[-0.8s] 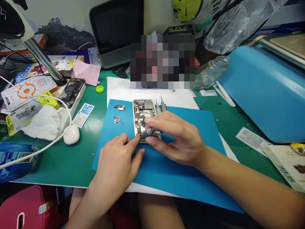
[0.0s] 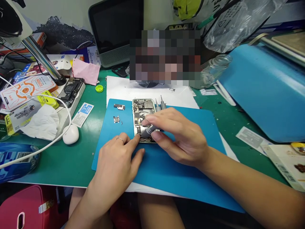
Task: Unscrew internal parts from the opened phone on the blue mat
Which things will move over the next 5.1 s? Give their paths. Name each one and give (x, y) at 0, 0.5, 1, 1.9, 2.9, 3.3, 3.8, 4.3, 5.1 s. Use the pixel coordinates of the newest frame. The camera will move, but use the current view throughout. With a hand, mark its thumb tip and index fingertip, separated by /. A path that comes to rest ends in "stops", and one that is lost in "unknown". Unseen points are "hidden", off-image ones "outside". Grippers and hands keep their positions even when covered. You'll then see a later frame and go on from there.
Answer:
gray precision screwdriver: (149, 130) (148, 132) (148, 131) (148, 132) (148, 131) (150, 132) (150, 132) (155, 131) (187, 109)
left hand: (139, 148)/(139, 136) (139, 148)/(139, 137) (139, 148)/(139, 138) (139, 148)/(140, 138) (139, 148)/(140, 139) (139, 148)/(137, 147) (139, 149)/(138, 146) (138, 148)/(137, 146) (141, 155)/(139, 137)
right hand: (153, 133)/(143, 120) (153, 133)/(142, 121) (149, 136)/(141, 124) (151, 133)/(140, 122) (148, 136)/(137, 125) (149, 136)/(139, 125) (149, 136)/(138, 125) (148, 135)/(140, 126) (157, 124)/(167, 99)

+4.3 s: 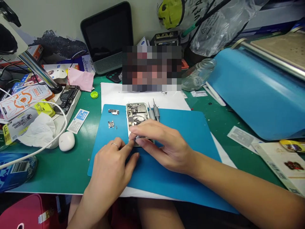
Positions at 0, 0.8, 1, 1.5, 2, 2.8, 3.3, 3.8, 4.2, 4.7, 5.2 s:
gray precision screwdriver: (137, 139) (163, 121) (168, 117) (166, 115) (174, 94) (161, 115) (158, 117) stops
gray precision screwdriver: (156, 112) (156, 112) (156, 112) (156, 112) (156, 112) (156, 112) (156, 112) (156, 112) (158, 118) (162, 115) (160, 107)
left hand: (133, 152)/(132, 150) (135, 159)/(133, 141) (136, 160)/(134, 143) (136, 158)/(134, 139) (138, 156)/(135, 139) stops
right hand: (138, 140)/(127, 134) (146, 130)/(149, 108) (147, 125)/(148, 103) (144, 122)/(143, 104) (163, 99)/(155, 96) (162, 112)/(150, 104) (160, 106)/(154, 95) (158, 106)/(152, 104) (154, 108)/(153, 109) (155, 106)/(155, 109) (158, 100)/(158, 100)

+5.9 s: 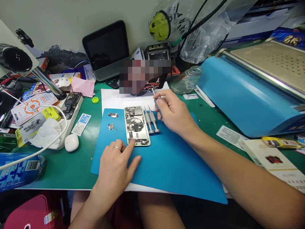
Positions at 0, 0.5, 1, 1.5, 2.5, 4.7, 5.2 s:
gray precision screwdriver: (158, 106) (169, 99) (177, 92) (171, 97) (180, 102) (156, 111) (152, 115)
right hand: (156, 101)/(153, 100) (166, 94)/(164, 88) (164, 97)/(157, 98) (159, 104)/(161, 92) (201, 87)/(177, 115) (149, 115)/(155, 98) (143, 124)/(150, 104)

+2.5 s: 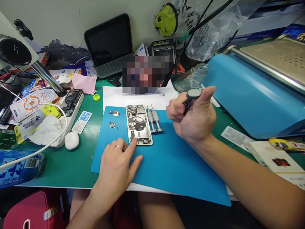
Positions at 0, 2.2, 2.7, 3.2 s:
gray precision screwdriver: (189, 99) (164, 107) (157, 114) (151, 122)
right hand: (212, 83)/(183, 114) (152, 113)/(160, 96) (147, 123)/(156, 102) (143, 128)/(149, 109)

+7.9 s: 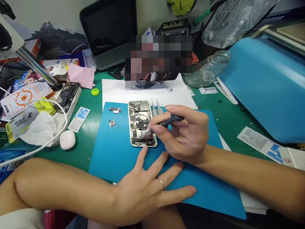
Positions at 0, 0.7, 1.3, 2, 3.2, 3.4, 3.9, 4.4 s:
gray precision screwdriver: (168, 121) (153, 127) (152, 127) (152, 127) (146, 132) (146, 130) (146, 131) (148, 129)
left hand: (167, 192)/(195, 189) (170, 189)/(190, 182) stops
right hand: (154, 128)/(166, 109) (146, 135)/(150, 116) (145, 134)/(147, 114) (146, 134)/(148, 116) (142, 137)/(141, 127) (143, 137)/(140, 129) (141, 137)/(140, 125) (141, 136)/(141, 122)

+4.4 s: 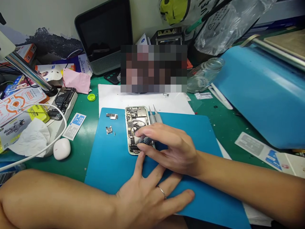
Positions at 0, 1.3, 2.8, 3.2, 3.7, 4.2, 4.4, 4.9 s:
gray precision screwdriver: (146, 141) (148, 136) (149, 136) (146, 141) (147, 140) (147, 139) (149, 137) (151, 136)
right hand: (139, 146)/(139, 134) (143, 143)/(143, 125) (143, 142)/(147, 123) (143, 146)/(147, 131) (146, 144)/(141, 135) (144, 144)/(143, 132) (145, 143)/(148, 126) (145, 141)/(147, 122)

